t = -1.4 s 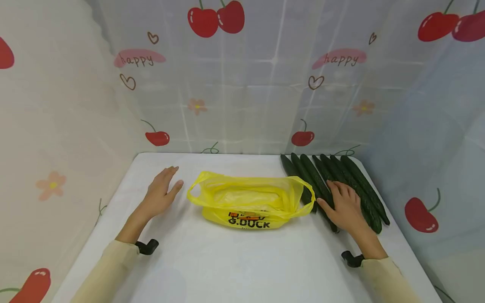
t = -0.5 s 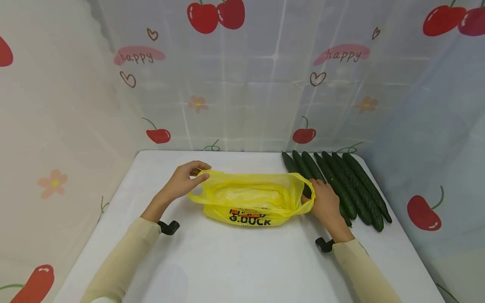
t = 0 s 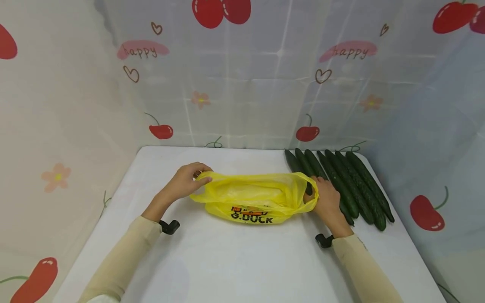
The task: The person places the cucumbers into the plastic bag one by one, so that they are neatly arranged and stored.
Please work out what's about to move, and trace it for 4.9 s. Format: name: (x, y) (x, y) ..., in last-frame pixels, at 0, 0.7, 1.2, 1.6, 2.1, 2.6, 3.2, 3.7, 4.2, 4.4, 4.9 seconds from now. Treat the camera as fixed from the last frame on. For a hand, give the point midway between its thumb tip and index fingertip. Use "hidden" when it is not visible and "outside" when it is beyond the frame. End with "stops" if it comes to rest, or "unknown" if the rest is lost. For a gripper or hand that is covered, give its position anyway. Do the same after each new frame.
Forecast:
dark green cucumber: (302, 177) (306, 172) (306, 167) (311, 166) (317, 161) (307, 165) (291, 172) (274, 180) (255, 184) (248, 184) (244, 182)
right hand: (308, 186) (315, 180) (322, 174) (328, 173) (336, 171) (329, 175) (314, 179) (297, 184) (275, 186) (267, 184) (260, 184)

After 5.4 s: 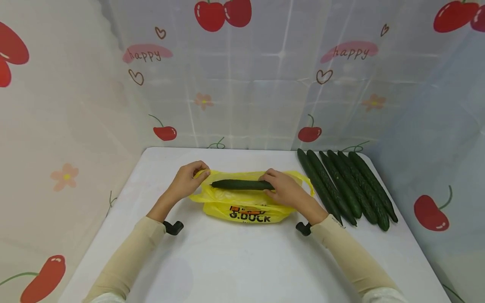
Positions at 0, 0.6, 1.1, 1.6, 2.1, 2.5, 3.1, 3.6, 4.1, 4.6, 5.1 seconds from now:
dark green cucumber: (321, 186) (321, 186) (321, 186) (321, 186) (321, 186) (321, 186) (321, 186) (318, 185) (311, 187) (310, 187) (311, 173)
right hand: (263, 186) (267, 187) (274, 180) (276, 186) (289, 184) (319, 181) (325, 192) (324, 193) (316, 194) (316, 193) (326, 184)

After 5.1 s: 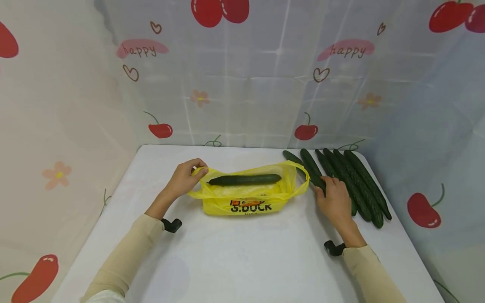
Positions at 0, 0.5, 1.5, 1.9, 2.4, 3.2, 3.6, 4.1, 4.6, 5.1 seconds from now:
dark green cucumber: (308, 171) (311, 167) (303, 165) (285, 172) (266, 177) (243, 182) (243, 182) (242, 188) (243, 189) (247, 189)
left hand: (209, 171) (208, 170) (209, 169) (210, 170) (209, 170) (210, 169) (208, 169) (208, 169) (206, 173) (200, 187)
right hand: (322, 183) (330, 179) (328, 175) (311, 178) (291, 179) (264, 180) (263, 181) (260, 186) (266, 189) (278, 188)

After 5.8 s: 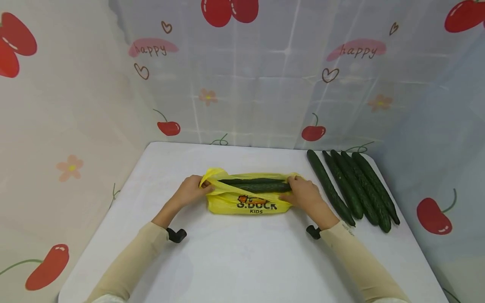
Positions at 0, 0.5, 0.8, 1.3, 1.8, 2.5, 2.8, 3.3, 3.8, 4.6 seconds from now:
yellow plastic bag: (252, 192) (256, 195) (260, 193) stops
dark green cucumber: (329, 188) (329, 188) (329, 188) (329, 188) (329, 188) (329, 184) (328, 182) (330, 170) (325, 159) (285, 174)
left hand: (213, 189) (212, 185) (214, 181) stops
right hand: (287, 189) (295, 190) (298, 185) (309, 171) (339, 182) (332, 187) (331, 185) (343, 176) (345, 169) (309, 178)

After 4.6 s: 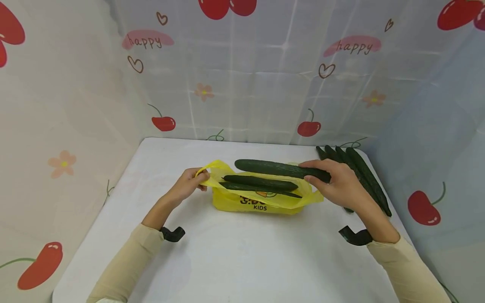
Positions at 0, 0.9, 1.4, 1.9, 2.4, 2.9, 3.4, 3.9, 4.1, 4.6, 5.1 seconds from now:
yellow plastic bag: (260, 189) (259, 188) (260, 189) (258, 192) (257, 193) (258, 191) (262, 187) (263, 188) (263, 190) (267, 190) (270, 190)
dark green cucumber: (283, 169) (252, 182) (253, 187) (258, 194) (263, 198) (272, 201) stops
left hand: (212, 177) (211, 176) (213, 175) (212, 171) (209, 172) (209, 172) (209, 168) (212, 169) (214, 173) (220, 180) (219, 179)
right hand: (305, 173) (262, 180) (267, 188) (266, 200) (279, 205) (299, 200) (306, 181) (317, 193) (315, 198) (306, 191) (339, 165)

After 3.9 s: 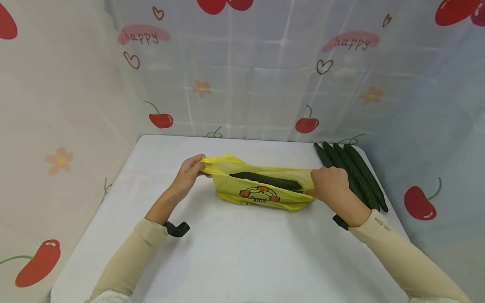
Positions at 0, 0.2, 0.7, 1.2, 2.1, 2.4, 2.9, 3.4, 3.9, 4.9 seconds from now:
dark green cucumber: (335, 175) (335, 175) (335, 175) (335, 175) (330, 175) (328, 175) (328, 174) (329, 160) (326, 159) (283, 187)
left hand: (210, 166) (212, 169) (217, 176) stops
right hand: (315, 190) (313, 195) (304, 188) (336, 162) (339, 179) (332, 179) (333, 177) (341, 172) (344, 173) (305, 192)

